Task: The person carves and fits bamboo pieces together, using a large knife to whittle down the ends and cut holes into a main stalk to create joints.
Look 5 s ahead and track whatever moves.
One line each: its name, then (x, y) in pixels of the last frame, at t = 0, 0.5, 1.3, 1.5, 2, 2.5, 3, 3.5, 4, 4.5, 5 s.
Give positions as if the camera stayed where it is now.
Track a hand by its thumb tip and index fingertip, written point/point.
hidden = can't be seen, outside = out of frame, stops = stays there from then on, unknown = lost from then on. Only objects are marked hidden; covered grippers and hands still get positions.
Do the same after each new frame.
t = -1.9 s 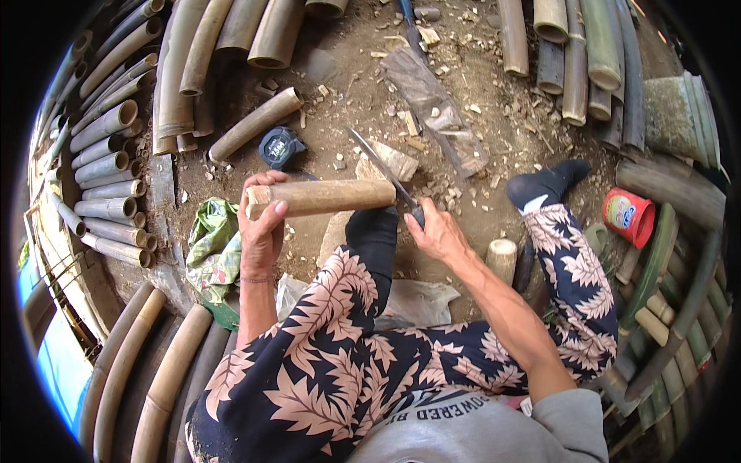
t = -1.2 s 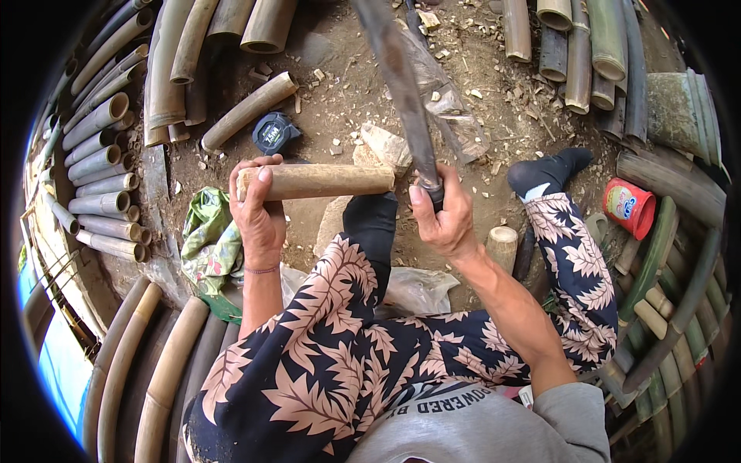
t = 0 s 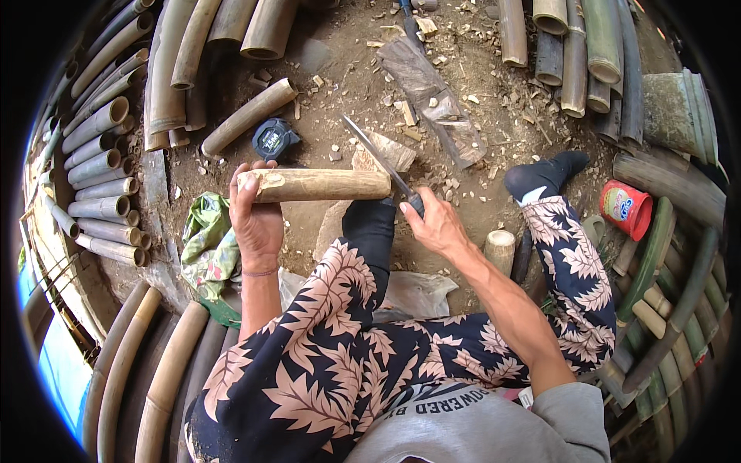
short carved bamboo piece: (316, 185) (314, 186) (320, 199) (323, 197) (220, 107) stops
long straight machete: (389, 170) (380, 128) (387, 129) (383, 157) (597, 181) (667, 276) (596, 232) (584, 226) stops
hand saw: hidden hidden hidden hidden hidden (592, 300) (592, 300) (593, 287) (578, 297) (563, 345) (602, 331)
left hand: (252, 182)/(245, 163) (259, 174)/(250, 166) (281, 227)/(265, 207) (281, 237)/(266, 218) (165, 173)/(189, 167) (349, 245)/(340, 235) (341, 253)/(328, 241) (342, 251)/(327, 240) (284, 284)/(272, 274) (224, 246)/(206, 226) (394, 122)/(447, 49)
right hand: (404, 205)/(417, 197) (396, 193)/(409, 179) (402, 189)/(415, 179) (402, 202)/(415, 195) (593, 261)/(587, 246) (644, 311)/(653, 307) (581, 262)/(594, 261) (582, 291)/(589, 293) (562, 330)/(559, 328) (549, 363)/(561, 366) (503, 321)/(511, 301)

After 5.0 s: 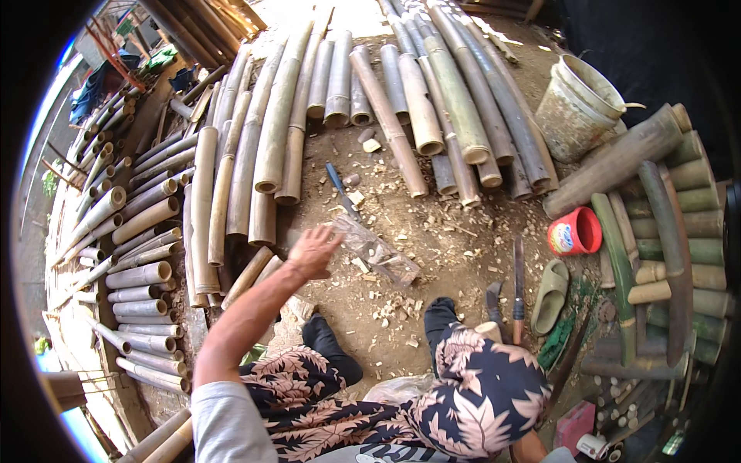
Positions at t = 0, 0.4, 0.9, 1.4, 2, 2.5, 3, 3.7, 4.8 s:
short rough wooden log: (374, 249) (380, 256) (379, 222) (373, 230) stops
tan bamboo tube with holes: (203, 211) (203, 211) (203, 211) (203, 211) (204, 217) (189, 236) (178, 238) stops
grey-brown bamboo tube: hidden hidden hidden hidden hidden (192, 254) (186, 230) (227, 211) (370, 218)
long thin bamboo pole: (442, 125) (442, 125) (442, 125) (435, 123) (426, 116) (434, 118) (441, 125) (449, 135) (449, 135)
left hand: (329, 277)/(342, 232) (365, 255)/(373, 235) (377, 226)/(372, 199) (364, 240)/(351, 207) (201, 295)/(180, 291) (168, 317)/(156, 311) (219, 277)/(204, 273) (245, 290)/(253, 283) (397, 294)/(381, 294)
right hand: (464, 384)/(469, 368) (485, 374)/(493, 362) (459, 194)/(484, 185) (456, 172)/(436, 183) (430, 222)/(448, 220) (430, 220)/(446, 220) (427, 216)/(444, 216) (397, 226)/(414, 200) (401, 170)/(396, 166)

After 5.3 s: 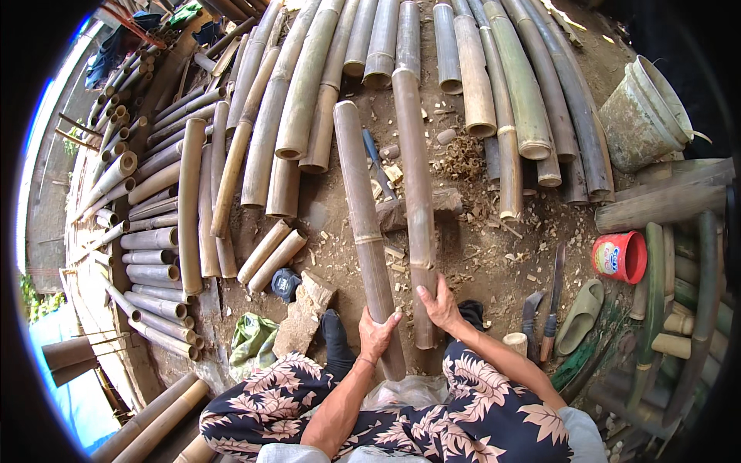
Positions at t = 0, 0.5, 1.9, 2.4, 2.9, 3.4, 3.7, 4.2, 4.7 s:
grey-brown bamboo tube: (367, 231) (392, 241) (383, 265) (383, 286) (381, 295) (376, 298) (375, 297) (376, 298) (375, 285)
reddish-brown bamboo tube: (418, 203) (414, 247) (407, 259) (409, 277) (407, 284) (405, 285) (404, 285) (405, 286) (404, 276)
curved sickle knife: (530, 322) (530, 322) (430, 278) (527, 304) (528, 332) (525, 338) (521, 337) (518, 329) (468, 313)
left hand: (399, 314)/(381, 306) (424, 316)/(398, 304) (416, 335)/(381, 317) (414, 342)/(381, 325) (412, 349)/(380, 334) (410, 355)/(378, 337) (408, 355)/(378, 336) (408, 352)/(378, 335) (408, 348)/(375, 327)
right hand: (417, 290)/(434, 269) (487, 302)/(494, 294) (417, 306)/(436, 291) (505, 323)/(517, 312) (506, 346)/(517, 334) (503, 353)/(514, 338) (500, 351)/(512, 334) (505, 346)/(511, 326) (461, 325)/(465, 303)

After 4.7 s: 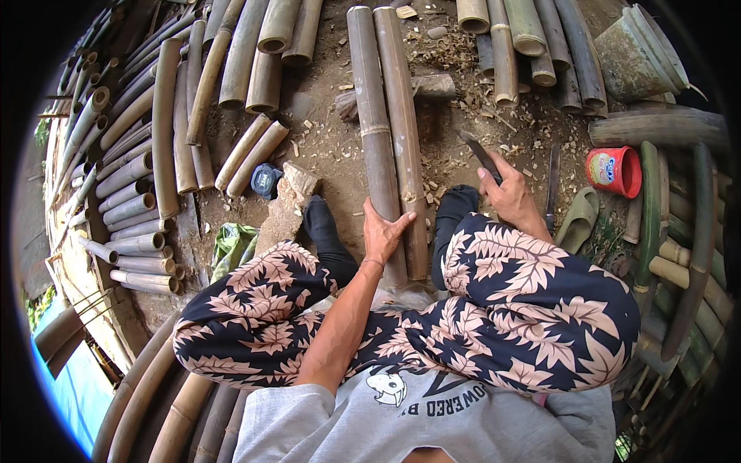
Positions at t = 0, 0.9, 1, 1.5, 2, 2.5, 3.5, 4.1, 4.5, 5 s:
grey-brown bamboo tube: (376, 137) (380, 130) (380, 130) (378, 131) (380, 130) (378, 130) (225, 44) (236, 60) stops
reddish-brown bamboo tube: (405, 137) (407, 123) (407, 123) (405, 124) (408, 124) (405, 125) (401, 129) (403, 122) (399, 126) (400, 80)
curved sickle knife: (485, 159) (416, 165) (416, 165) (432, 160) (431, 160) (488, 154) (500, 177) stops
left hand: (413, 215)/(373, 196) (415, 193)/(374, 178) (415, 193)/(375, 178) (411, 194)/(373, 179) (414, 192)/(376, 177) (411, 196)/(371, 182) (223, 92)/(197, 87) (429, 180)/(411, 171) (420, 167)/(407, 161) (435, 152)/(424, 149)
right hand: (480, 170)/(480, 151) (415, 147)/(412, 140) (415, 147)/(412, 140) (434, 142)/(432, 139) (433, 146)/(433, 141) (489, 154)/(490, 137) (397, 220)/(412, 193) (507, 221)/(522, 204) (512, 316)/(523, 308) (553, 236)/(566, 230)

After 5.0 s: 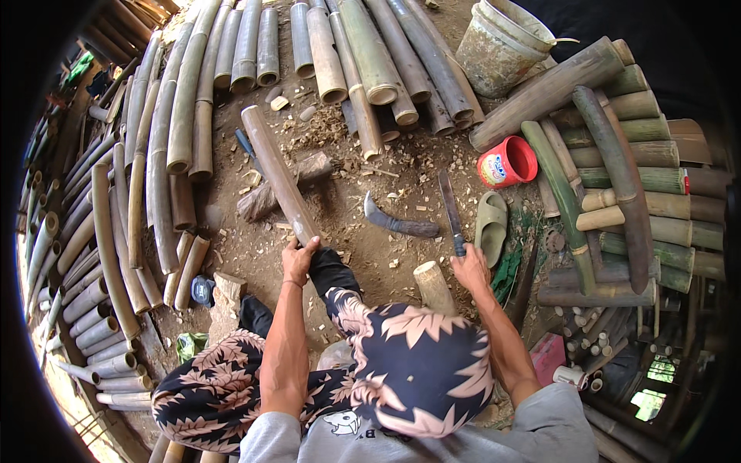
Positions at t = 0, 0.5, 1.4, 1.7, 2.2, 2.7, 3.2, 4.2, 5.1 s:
short carved bamboo piece: (177, 267) (177, 267) (177, 267) (177, 267) (177, 267) (160, 299) (198, 310) (247, 243) (255, 226)
long straight machete: (453, 216) (515, 210) (435, 221) (347, 211) (318, 203) (311, 206) (249, 231) (311, 201) (332, 173)
left hand: (315, 237)/(309, 236) (270, 250)/(251, 241) (167, 317)/(174, 324) (161, 303)/(166, 303) (155, 303)/(169, 304) (140, 325)/(149, 327) (142, 293)/(152, 301) (251, 228)/(232, 222) (253, 214)/(236, 208)
right hand: (449, 264)/(463, 253) (516, 234)/(526, 214) (419, 280)/(430, 262) (342, 258)/(350, 239) (326, 242)/(331, 222) (328, 247)/(332, 225) (237, 322)/(228, 271) (328, 239)/(331, 212) (331, 209)/(334, 196)

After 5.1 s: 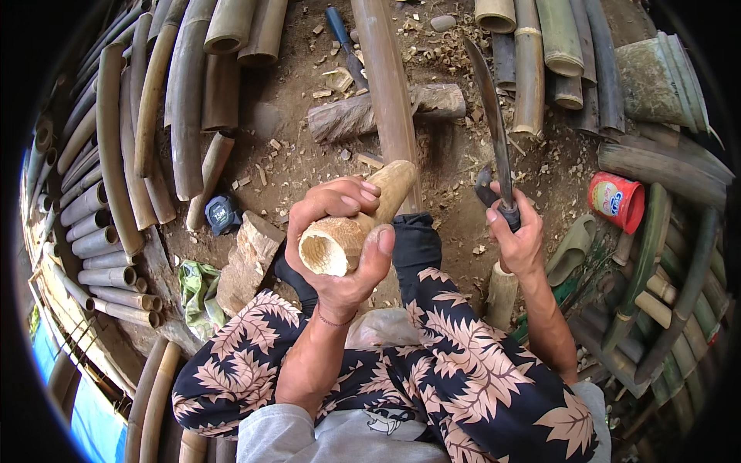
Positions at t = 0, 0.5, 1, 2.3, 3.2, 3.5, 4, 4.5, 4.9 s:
short carved bamboo piece: (361, 214) (360, 222) (365, 226) (217, 193) stops
long straight machete: (498, 145) (501, 143) (467, 169) (300, 82) (336, 163) (334, 164) (326, 173) (314, 173) (321, 154)
thick pale wooden club: (500, 296) (500, 296) (500, 296) (504, 300) (549, 132) (457, 103) (599, 62) (416, 162) (579, 111)
left hand: (389, 230)/(345, 202) (387, 235)/(345, 208) (396, 244)/(356, 222) (291, 160)/(280, 150) (310, 178)/(283, 172) (306, 179)/(277, 176) (300, 180)/(270, 178) (296, 189)/(267, 181) (302, 167)/(260, 162)
right hand: (489, 212)/(494, 186) (497, 208)/(500, 188) (508, 181)/(510, 170) (492, 329)/(516, 307) (518, 222)/(551, 117) (485, 172)/(514, 74) (584, 92)/(611, 32) (458, 230)/(475, 148) (533, 206)/(584, 138)

